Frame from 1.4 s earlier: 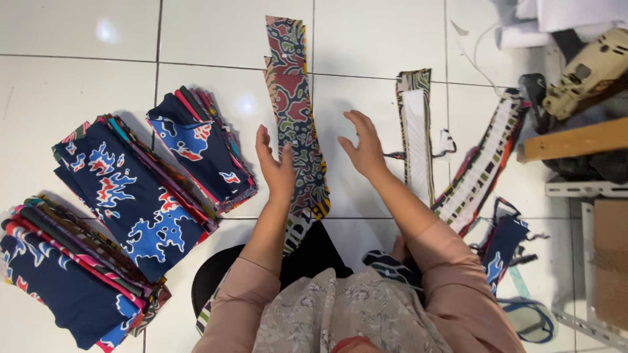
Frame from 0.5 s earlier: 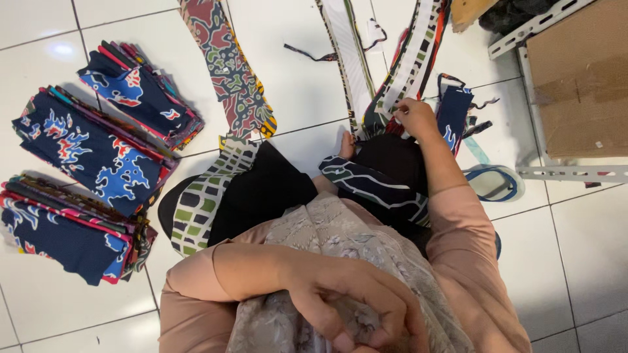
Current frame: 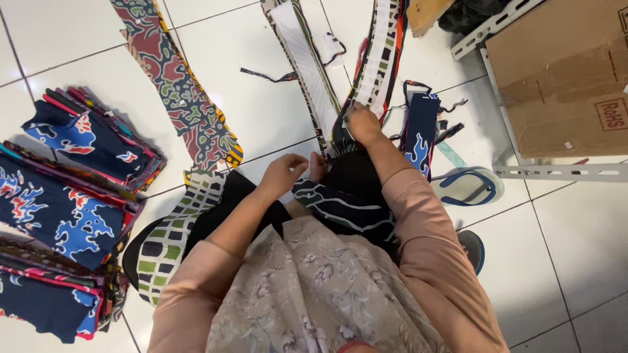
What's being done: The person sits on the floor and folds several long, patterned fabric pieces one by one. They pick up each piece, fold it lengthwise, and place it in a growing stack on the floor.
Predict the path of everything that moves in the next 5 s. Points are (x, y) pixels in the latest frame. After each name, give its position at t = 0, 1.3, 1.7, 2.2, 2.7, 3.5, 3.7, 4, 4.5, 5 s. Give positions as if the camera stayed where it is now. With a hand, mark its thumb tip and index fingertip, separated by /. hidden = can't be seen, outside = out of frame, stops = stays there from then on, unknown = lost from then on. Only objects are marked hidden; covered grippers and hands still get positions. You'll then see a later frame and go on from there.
green and cream striped fabric strip: (307, 74) (301, 58) (299, 54) (257, 94) (256, 112) (252, 107) (252, 107) (252, 107) (252, 107) hidden
green checked fabric strip with white backing: (377, 59) (377, 59) (377, 59) (377, 59) (377, 59) (377, 47) (379, 43) (348, 66) (267, 61) (252, 106)
left hand: (306, 166)/(304, 162) (315, 122)/(318, 122) (305, 118)/(297, 103) (272, 148)/(271, 137) (261, 147)/(246, 128) (267, 153)/(254, 137) (271, 152)/(260, 133) (305, 158)/(289, 116) (274, 167)/(280, 162) (272, 161)/(273, 162)
right hand: (346, 121)/(346, 116) (329, 130)/(328, 126) (343, 116)/(336, 88) (272, 103)/(271, 98) (348, 128)/(348, 116) (355, 122)/(353, 118) (364, 109)/(362, 103) (327, 145)/(320, 138) outside (235, 14)/(220, 12)

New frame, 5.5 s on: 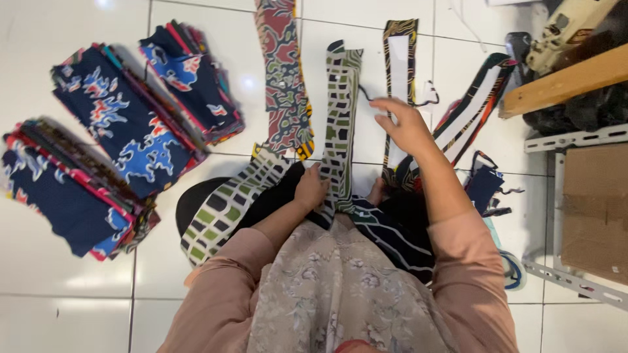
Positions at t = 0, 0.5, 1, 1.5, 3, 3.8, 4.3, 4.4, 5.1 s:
green and black checked fabric strip: (228, 203) (228, 203) (220, 210) (215, 218) (227, 215) (224, 232) (240, 232) (232, 215) (252, 225)
black fabric strip with gold wavy lines: hidden hidden hidden hidden hidden (167, 264) (254, 204) stops
left hand: (329, 180)/(320, 166) (186, 252)/(177, 246) (185, 262)/(186, 254) (171, 272)/(167, 242) (196, 260)/(198, 252) (133, 278)/(136, 275) (254, 229)/(240, 208) (239, 214)/(233, 196) (178, 263)/(176, 258)
right hand: (376, 121)/(373, 107) (310, 230)/(303, 222) (231, 250)/(210, 229) (201, 280)/(200, 271) (215, 252)/(215, 253) (251, 229)/(252, 229) (272, 276)/(271, 272) (295, 237)/(286, 250) (344, 176)/(342, 180)

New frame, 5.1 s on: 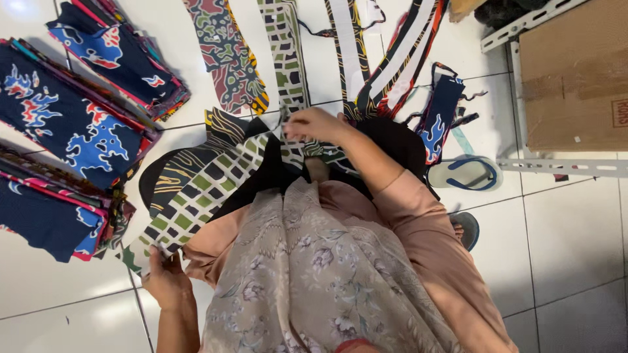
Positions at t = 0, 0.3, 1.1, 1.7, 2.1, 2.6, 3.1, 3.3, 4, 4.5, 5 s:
green and black checked fabric strip: (204, 194) (215, 183) (215, 183) (215, 183) (215, 183) (215, 183) (215, 183) (215, 183) (215, 183) (192, 205) (201, 219)
navy and green fabric strip with white lines: (332, 155) (332, 155) (351, 157) (344, 141) (343, 141) (341, 144) (335, 146) (329, 137) (375, 163) (499, 204) (440, 173)
left hand: (145, 252)/(143, 248) (109, 243)/(86, 239) (321, 150)/(327, 159) (321, 142)/(321, 144) (320, 142)/(322, 142) (320, 141)/(321, 141) (316, 140)/(309, 134) (316, 138)/(309, 132) (362, 167)/(366, 161) (259, 154)/(248, 147) (208, 167)/(214, 146)
right hand: (288, 127)/(289, 132) (345, 147)/(352, 137) (347, 139)/(349, 139) (330, 135)/(333, 130) (332, 136)/(332, 132) (330, 136)/(331, 131) (330, 137)/(331, 133) (331, 135)/(332, 134) (371, 159)/(380, 133) (543, 190)/(558, 181) unknown

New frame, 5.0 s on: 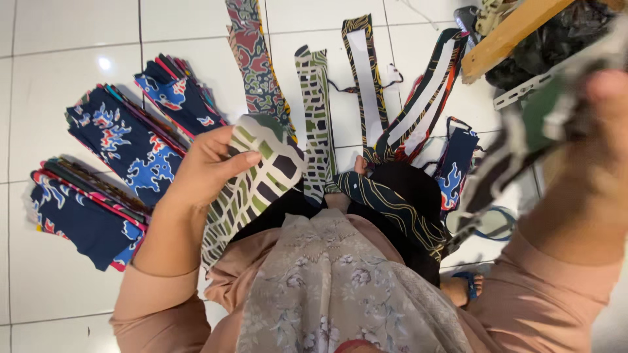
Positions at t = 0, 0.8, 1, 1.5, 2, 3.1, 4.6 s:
green and black checked fabric strip: (250, 186) (250, 164) (249, 153) (247, 122) (271, 141) (310, 164) (308, 100)
navy and green fabric strip with white lines: (437, 171) (279, 65) (276, 58) outside hidden hidden hidden
left hand: (257, 156)/(263, 143) (244, 74)/(238, 56) (243, 72)/(235, 58) (274, 136)/(264, 107) (263, 129)/(260, 122) (313, 175)/(304, 160) (309, 117)/(304, 110)

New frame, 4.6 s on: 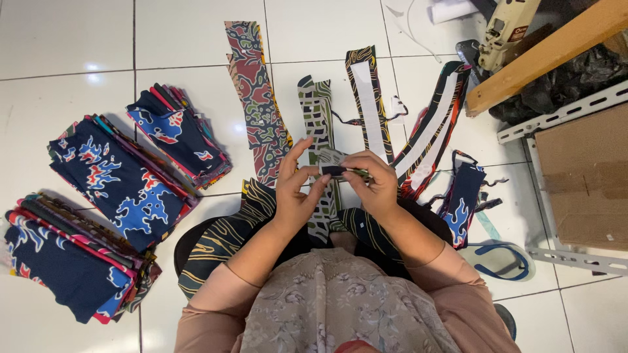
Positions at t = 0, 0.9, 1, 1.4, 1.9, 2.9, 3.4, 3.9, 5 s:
green and black checked fabric strip: (331, 169) (322, 170) (321, 169) (315, 162) (281, 103) (259, 109) stops
left hand: (327, 178)/(322, 171) (320, 197)/(317, 192) (317, 194)/(312, 187) (314, 189)/(297, 172) (282, 162)/(280, 157) (258, 167)/(248, 161) (258, 166)/(235, 160) (267, 160)/(248, 146) (314, 205)/(314, 194)
right hand: (344, 172)/(345, 162) (321, 136)/(321, 132) (319, 132)/(322, 124) (310, 140)/(317, 135) (268, 73)/(265, 51) (260, 92)/(267, 74) (245, 115)/(249, 90) (380, 127)/(384, 125) (383, 185)/(385, 184)

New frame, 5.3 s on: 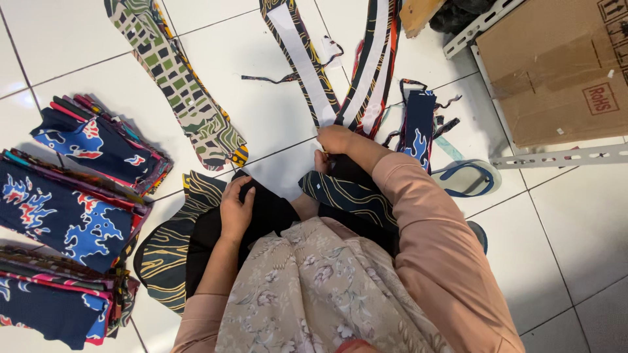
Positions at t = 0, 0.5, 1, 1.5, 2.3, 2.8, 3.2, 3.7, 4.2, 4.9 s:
black and gold straight fabric strip with white backing: (305, 69) (307, 69) (303, 187) (285, 108) (262, 132) (262, 132) (262, 132) (262, 132) (262, 132) hidden
black and gold curved fabric strip with white backing: (371, 61) (371, 61) (371, 61) (371, 61) (374, 60) (370, 68) (329, 159) (280, 155) (272, 139) (253, 124)
left hand: (252, 189)/(248, 179) (256, 187)/(250, 175) (291, 187)/(288, 174) (270, 158)/(259, 139) (273, 173)/(261, 165) (271, 179)/(261, 166) (312, 188)/(293, 145) (287, 192)/(277, 177) (281, 195)/(262, 174) (181, 232)/(177, 232)
right hand: (326, 146)/(327, 144) (333, 130)/(332, 126) (304, 199)/(299, 176) (311, 23)/(315, 9) (352, 126)/(350, 125) (384, 86)/(385, 84) (364, 128)/(360, 122) (281, 95)/(281, 95) (261, 115)/(267, 88) (204, 192)/(201, 182)

